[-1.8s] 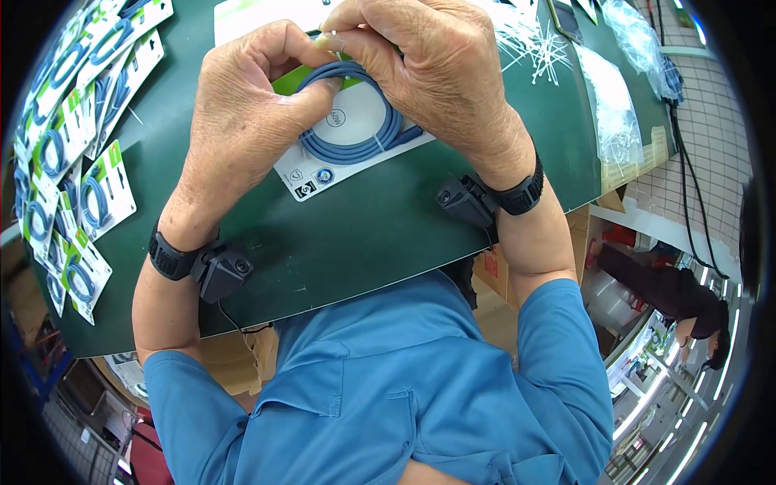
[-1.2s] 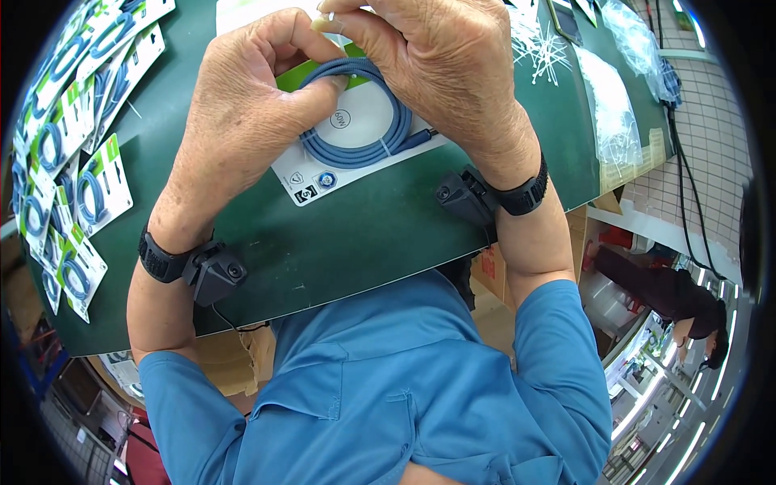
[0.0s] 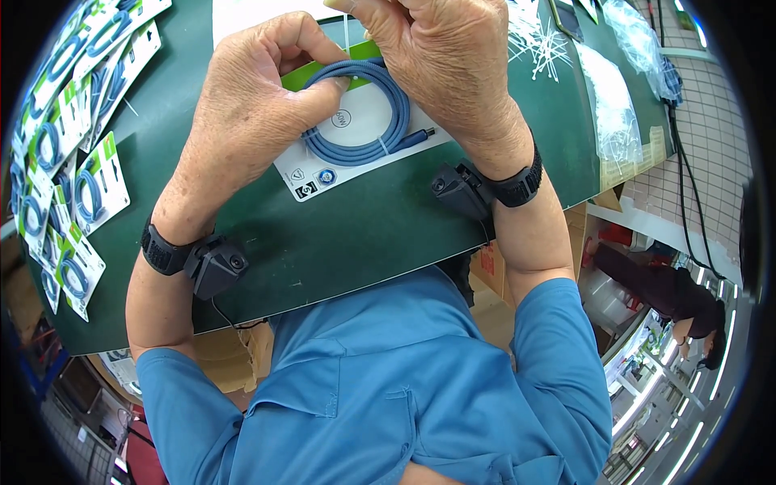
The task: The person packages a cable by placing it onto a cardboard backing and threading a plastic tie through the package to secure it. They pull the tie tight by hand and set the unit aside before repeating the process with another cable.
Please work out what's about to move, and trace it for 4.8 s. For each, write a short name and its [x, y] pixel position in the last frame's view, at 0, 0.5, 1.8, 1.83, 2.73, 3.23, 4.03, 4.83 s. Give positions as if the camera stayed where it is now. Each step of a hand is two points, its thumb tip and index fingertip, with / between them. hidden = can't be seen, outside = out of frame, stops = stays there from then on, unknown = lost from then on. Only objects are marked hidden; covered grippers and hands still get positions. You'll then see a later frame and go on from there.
green and white card with coiled blue cable: [355, 118] [355, 118] [350, 98] stops
white plastic zip tie: [347, 33] [347, 33] [344, 61] [343, 61] [352, 51] [349, 50] [334, 55] [328, 65]
left hand: [329, 86]/[336, 75] [331, 86]/[336, 75] [318, 71]/[336, 52] [318, 71]/[336, 53] [312, 71]/[334, 53] stops
right hand: outside outside [369, 98]/[345, 88] [368, 99]/[346, 89] [375, 78]/[381, 80] [366, 75]/[379, 79] [352, 72]/[340, 71] [342, 92]/[338, 84]

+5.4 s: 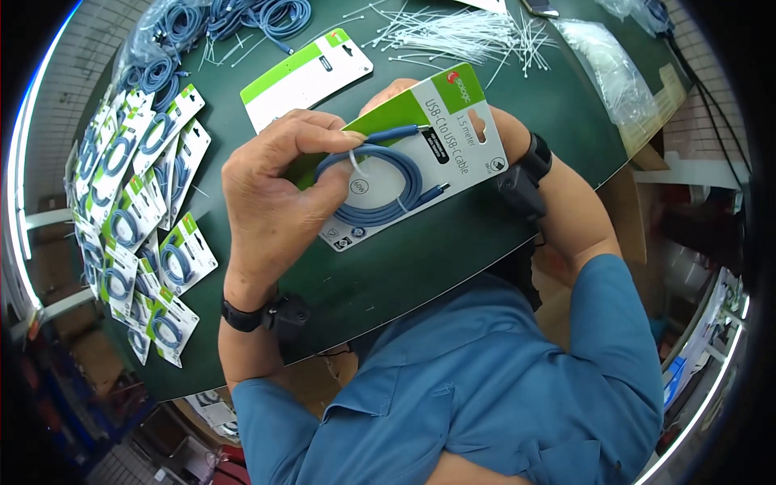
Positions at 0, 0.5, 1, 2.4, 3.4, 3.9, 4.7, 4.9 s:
green and white card with coiled blue cable: [395, 162] [413, 159] [421, 161] [431, 160] [346, 109] [355, 104] [360, 118] [364, 99]
white plastic zip tie: [355, 164] [369, 135] [380, 132] [383, 128] [313, 108] [326, 110] [338, 114] [325, 105]
left hand: [337, 163]/[351, 135] [360, 174]/[378, 165] [377, 180]/[403, 164] [404, 175]/[406, 154] [323, 121]/[296, 90] [324, 119]/[309, 108] [329, 127]/[316, 131] [321, 119]/[308, 110]
right hand: [405, 118]/[392, 122] [369, 150]/[375, 158] [369, 109]/[378, 121] [369, 107]/[377, 119] [373, 86]/[366, 71] [387, 89]/[376, 69] [381, 97]/[375, 81] [377, 82]/[374, 34]

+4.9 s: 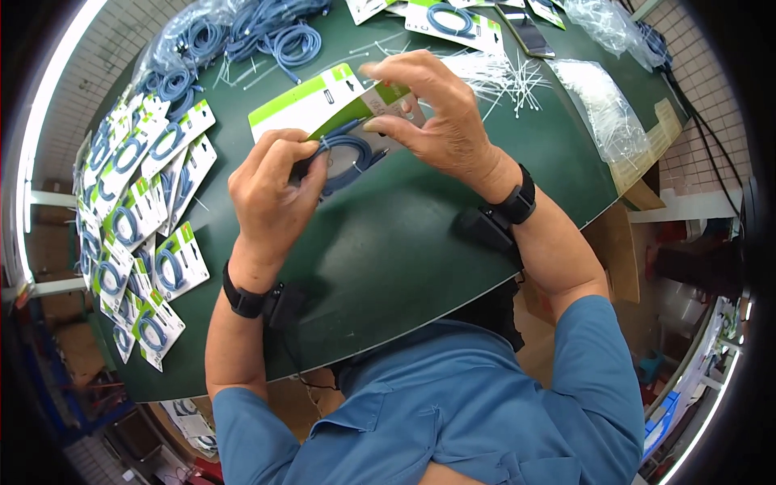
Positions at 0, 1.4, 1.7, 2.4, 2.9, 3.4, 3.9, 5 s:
green and white card with coiled blue cable: [361, 141] [341, 114] [344, 118] [336, 128] [331, 148] [353, 123] [356, 124] [359, 111]
left hand: [321, 155]/[310, 146] [311, 136]/[308, 108] [314, 136]/[321, 117] [298, 131]/[279, 104] [318, 135]/[323, 114] [353, 166]/[355, 139] [367, 176]/[372, 155] [353, 165]/[339, 134]
right hand: [375, 125]/[374, 80] [366, 110]/[348, 114] [367, 107]/[347, 115] [355, 124]/[345, 128] [343, 136]/[336, 144] [366, 102]/[360, 132] [366, 105]/[363, 127] [376, 100]/[362, 105]

